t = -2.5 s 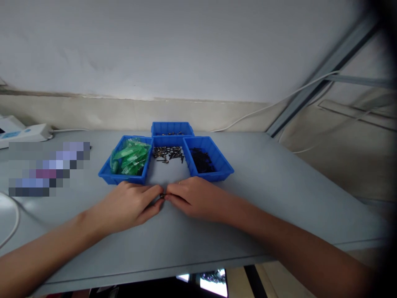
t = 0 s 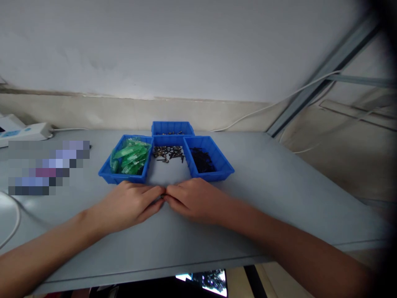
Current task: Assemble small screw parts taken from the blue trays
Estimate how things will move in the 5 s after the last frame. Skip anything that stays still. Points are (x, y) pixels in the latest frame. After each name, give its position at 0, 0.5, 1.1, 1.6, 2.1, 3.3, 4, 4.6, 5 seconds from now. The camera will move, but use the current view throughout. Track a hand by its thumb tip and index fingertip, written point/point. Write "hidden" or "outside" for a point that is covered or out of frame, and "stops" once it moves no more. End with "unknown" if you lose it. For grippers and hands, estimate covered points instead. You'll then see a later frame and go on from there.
left hand: (162, 200)/(158, 202) (162, 199)/(159, 198) (161, 198)/(160, 191) (163, 201)/(158, 197) (161, 202)/(160, 195) (161, 200)/(156, 201) (161, 200)/(155, 199) (160, 199)/(160, 193) (159, 200)/(160, 197)

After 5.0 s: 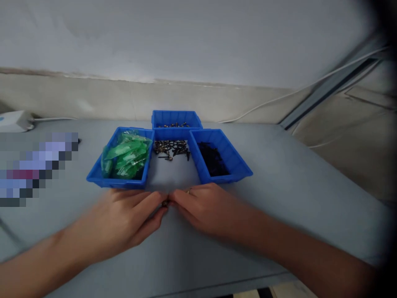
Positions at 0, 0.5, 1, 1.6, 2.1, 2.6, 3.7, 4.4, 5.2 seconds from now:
left hand: (162, 212)/(164, 206) (167, 213)/(171, 206) (166, 215)/(166, 206) (163, 212)/(161, 208) (163, 211)/(162, 208) (162, 209)/(161, 208) (163, 207)/(157, 211) stops
right hand: (179, 206)/(178, 207) (175, 207)/(180, 210) (176, 214)/(175, 216) (172, 208)/(177, 213) (174, 206)/(176, 212) (174, 204)/(175, 210) (171, 212)/(170, 203) (177, 209)/(175, 212) (176, 207)/(173, 209)

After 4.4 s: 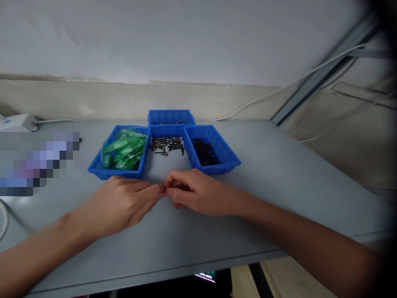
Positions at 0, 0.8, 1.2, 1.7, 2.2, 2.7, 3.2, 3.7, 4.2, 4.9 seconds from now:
small metal screw assembly: (165, 191) (164, 188) (164, 185) (164, 186) (163, 190) (160, 183) (161, 183) (162, 184) (161, 189) (162, 194)
left hand: (156, 196)/(155, 201) (158, 195)/(154, 199) (158, 192)/(152, 198) (157, 193)/(159, 189) (159, 197)/(160, 193) (157, 193)/(158, 184) (156, 192)/(156, 185) (157, 194)/(161, 183) (158, 197)/(156, 194) (159, 200)/(152, 204)
right hand: (170, 194)/(169, 197) (169, 191)/(167, 194) (167, 191)/(168, 195) (165, 190)/(173, 195) (162, 195)/(172, 199) (172, 185)/(165, 189) (163, 195)/(174, 202) (167, 193)/(174, 197) (168, 197)/(173, 199) (168, 199)/(173, 202)

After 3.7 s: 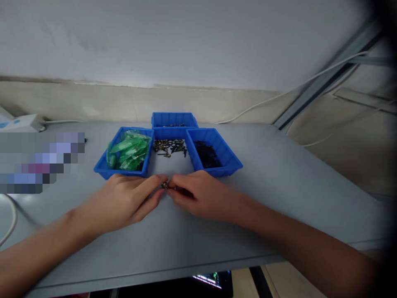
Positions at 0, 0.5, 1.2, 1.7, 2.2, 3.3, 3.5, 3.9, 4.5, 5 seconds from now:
small metal screw assembly: (165, 185) (164, 190) (165, 195) (165, 192) (165, 189) (163, 191) stops
left hand: (160, 194)/(164, 184) (161, 198)/(159, 195) (162, 200)/(155, 204) (163, 199)/(154, 200) (162, 197)/(162, 191) (159, 197)/(161, 193) (159, 199)/(161, 193) (162, 199)/(159, 194) (161, 198)/(158, 196) (161, 198)/(155, 200)

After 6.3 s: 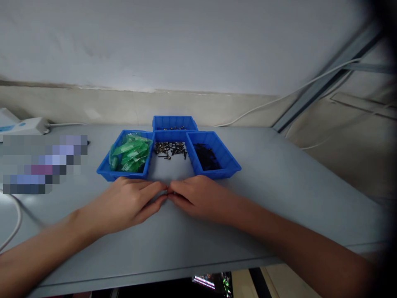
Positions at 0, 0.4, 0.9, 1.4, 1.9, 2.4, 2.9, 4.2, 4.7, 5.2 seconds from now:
left hand: (162, 199)/(162, 197) (162, 202)/(157, 201) (162, 197)/(155, 198) (163, 195)/(154, 197) (162, 195)/(161, 189) (160, 197)/(161, 192) (162, 198)/(155, 203) (162, 197)/(156, 200) (161, 198)/(154, 199) (162, 196)/(160, 191)

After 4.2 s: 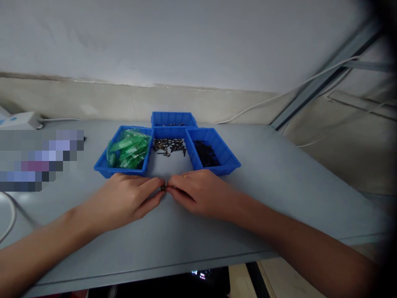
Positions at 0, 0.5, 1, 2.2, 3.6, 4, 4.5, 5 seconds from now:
small metal screw assembly: (164, 188) (163, 188) (164, 186) (166, 187) (163, 189) (163, 189) (168, 186) (182, 115)
left hand: (161, 194)/(155, 196) (161, 194)/(153, 195) (161, 192)/(160, 188) (162, 196)/(160, 190) (160, 194)/(151, 196) (161, 194)/(154, 194) (162, 196)/(156, 195) (159, 201)/(153, 206)
right hand: (170, 191)/(174, 194) (171, 192)/(174, 194) (171, 192)/(174, 194) (171, 194)/(173, 193) (171, 191)/(175, 190) (175, 189)/(176, 193) (172, 189)/(176, 196) (185, 118)/(189, 121)

